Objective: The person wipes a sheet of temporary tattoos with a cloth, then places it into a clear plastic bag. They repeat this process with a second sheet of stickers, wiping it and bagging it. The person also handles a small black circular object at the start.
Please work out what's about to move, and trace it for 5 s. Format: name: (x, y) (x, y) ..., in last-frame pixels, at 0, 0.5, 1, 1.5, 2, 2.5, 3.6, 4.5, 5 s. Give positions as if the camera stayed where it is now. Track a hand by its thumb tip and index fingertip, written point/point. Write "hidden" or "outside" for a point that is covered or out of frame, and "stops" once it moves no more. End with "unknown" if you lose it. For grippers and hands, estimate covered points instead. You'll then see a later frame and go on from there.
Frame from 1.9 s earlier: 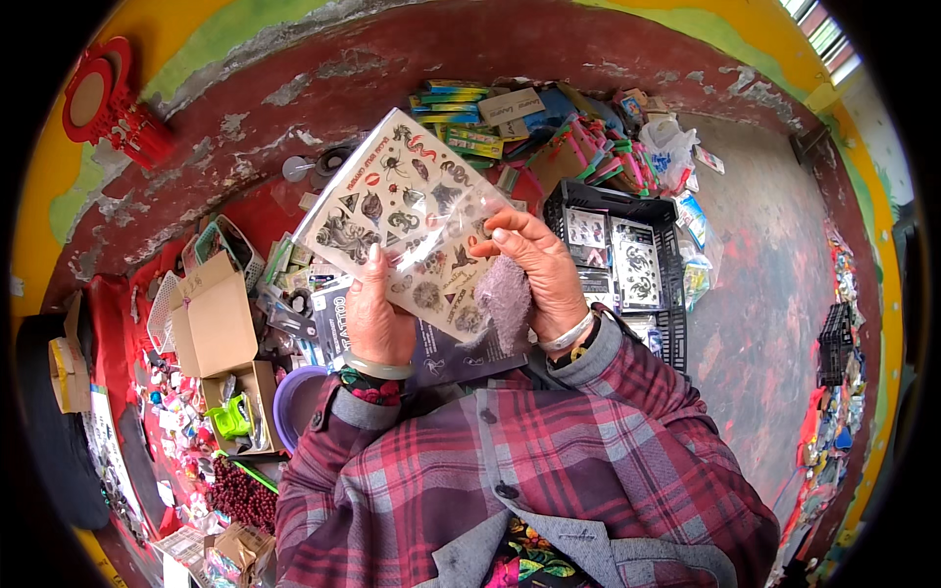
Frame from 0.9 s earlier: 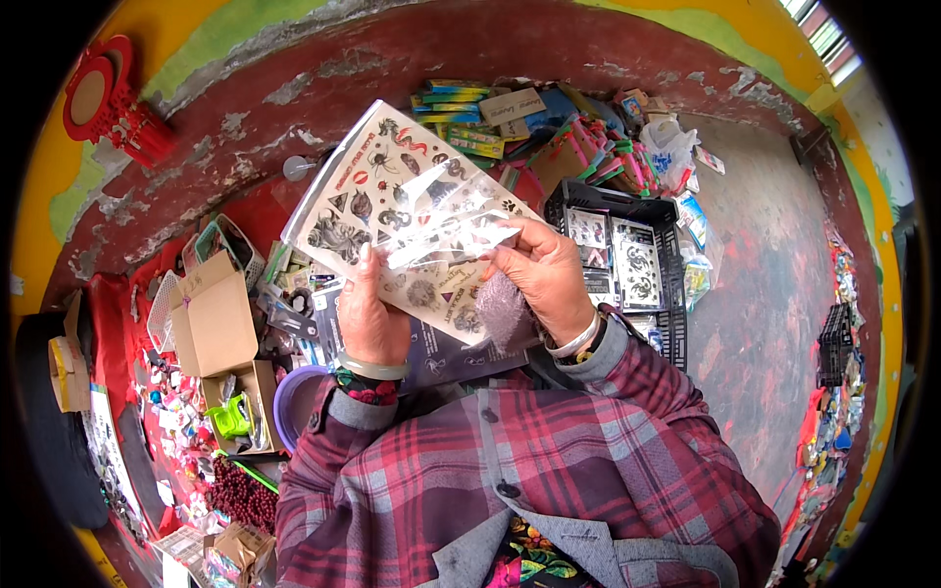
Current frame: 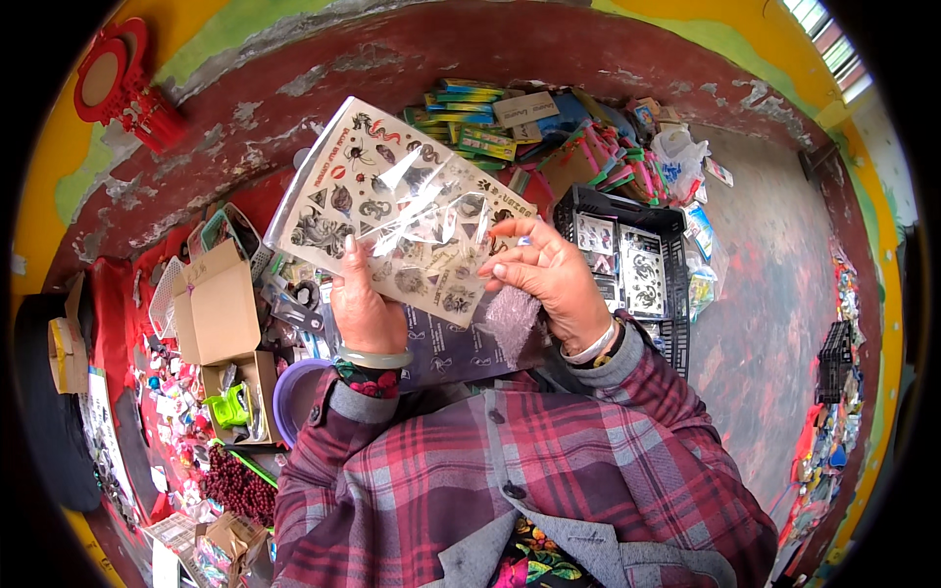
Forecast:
tattoo sheet in clear plastic sleeve: (397, 213) (396, 220) (389, 220) (385, 213) (391, 220) (392, 234) (404, 255) (440, 302) (449, 290)
small purple cloth: (512, 319) (518, 312) (514, 334) (532, 346) (546, 326) (579, 295) (588, 286) (559, 338) (557, 344)
left hand: (345, 245)/(373, 236) (338, 242)/(352, 222) (332, 240)/(346, 220) (328, 240)/(342, 221) (320, 239)/(334, 215) (319, 240)/(336, 219) (328, 253)/(342, 235) (391, 303)/(407, 292) (388, 298)/(409, 289)
right hand: (501, 268)/(498, 238) (517, 247)/(509, 242) (502, 272)/(497, 270) (518, 274)/(508, 274) (542, 268)/(534, 263) (575, 241)/(565, 238) (545, 234)/(551, 214) (506, 295)/(508, 304) (512, 298)/(508, 302)

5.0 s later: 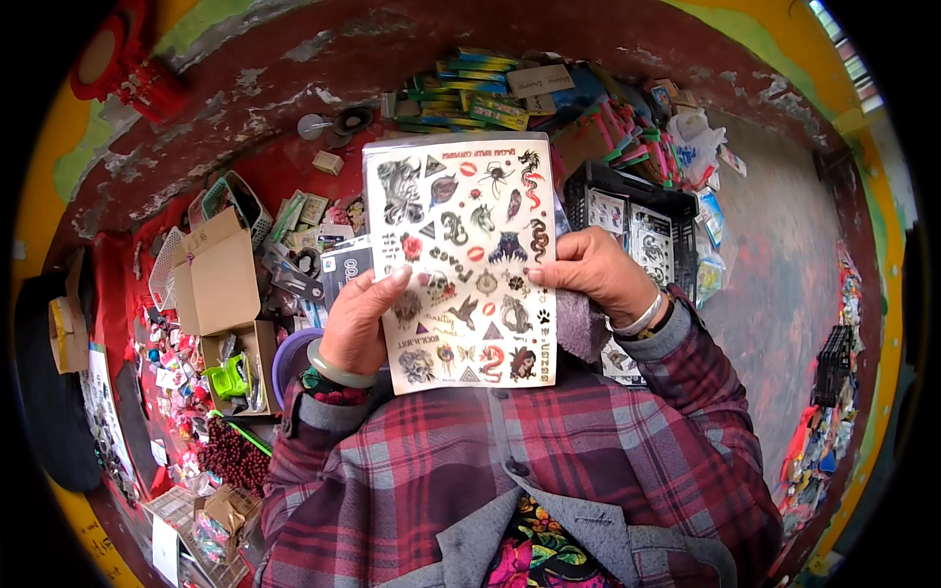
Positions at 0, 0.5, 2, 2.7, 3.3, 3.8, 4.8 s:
tattoo sheet in clear plastic sleeve: (465, 265) (434, 246) (464, 209) (463, 215) (454, 220) (466, 272) (472, 265)
small purple cloth: (575, 326) (638, 239) (537, 345) (548, 346) (574, 338) (620, 291) (614, 306)
left hand: (400, 271)/(422, 262) (386, 238)/(404, 232) (430, 214)/(420, 208) (447, 226)/(440, 222) (457, 239)/(456, 225) (468, 276)/(490, 266) (449, 292)/(452, 276)
right hand: (531, 276)/(526, 280) (538, 309)/(542, 244) (522, 275)/(508, 249) (533, 271)/(522, 264) (547, 276)/(529, 244) (546, 320)/(511, 293) (533, 320)/(530, 308)

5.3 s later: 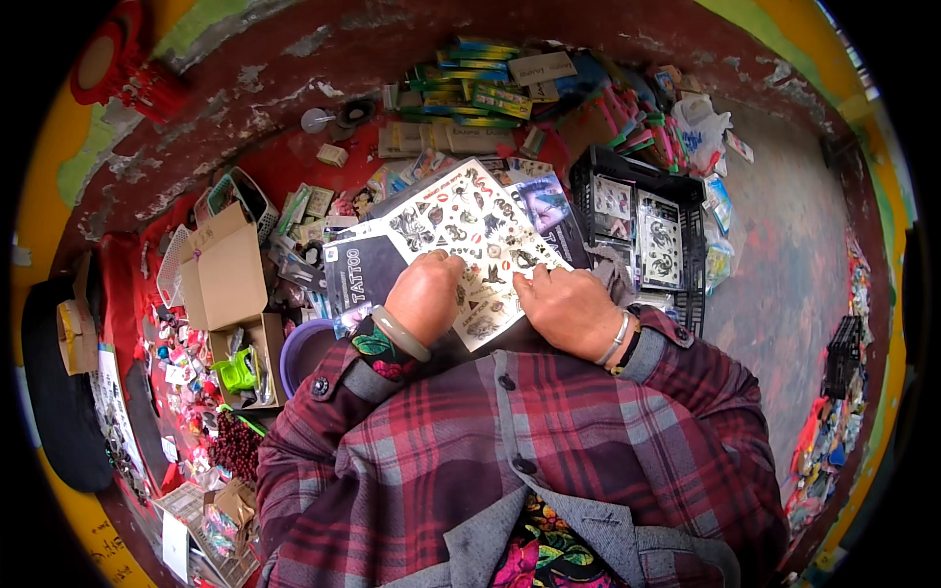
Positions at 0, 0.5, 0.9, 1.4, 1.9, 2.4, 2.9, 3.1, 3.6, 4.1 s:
tattoo sheet in clear plastic sleeve: (473, 247) (479, 223) (508, 225) (514, 222) (513, 219) (514, 201) (512, 191) (532, 187) (519, 172) (525, 155)
small purple cloth: (613, 279) (592, 308) (583, 331) (576, 334) (579, 333) (600, 324) (579, 325) (581, 331) (582, 317) (574, 291)
left hand: (448, 284)/(452, 276) (475, 257)/(463, 249) (490, 249)/(482, 241) (491, 247)/(486, 232) (501, 206)/(499, 183) (532, 241)/(550, 193) (544, 242)/(560, 200) (533, 215)/(542, 180) (562, 259)/(571, 213) (558, 224)/(560, 193)
right hand: (536, 298)/(533, 283) (580, 258)/(591, 232) (569, 267)/(554, 267) (576, 268)/(560, 260) (575, 272)/(556, 255) (597, 246)/(575, 240) (577, 247)/(565, 231) (576, 259)/(569, 219) (585, 249)/(574, 258) (580, 245)/(598, 218)

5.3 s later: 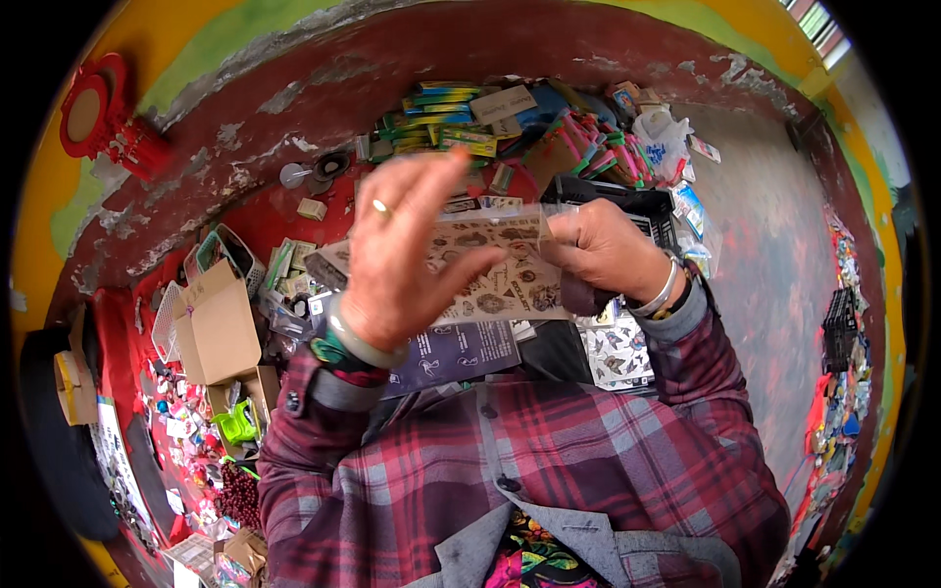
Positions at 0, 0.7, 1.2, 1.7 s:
tattoo sheet in clear plastic sleeve: (463, 268) (450, 206) (471, 241) (463, 267)
small purple cloth: (584, 297) (580, 240) (594, 257) (587, 270)
left hand: (493, 255)/(474, 160) (378, 150)/(393, 140) (363, 163)/(395, 170) (335, 167)/(360, 135)
right hand: (542, 248)/(543, 253) (565, 168)/(546, 144) (584, 171)/(558, 179) (580, 189)/(607, 104)

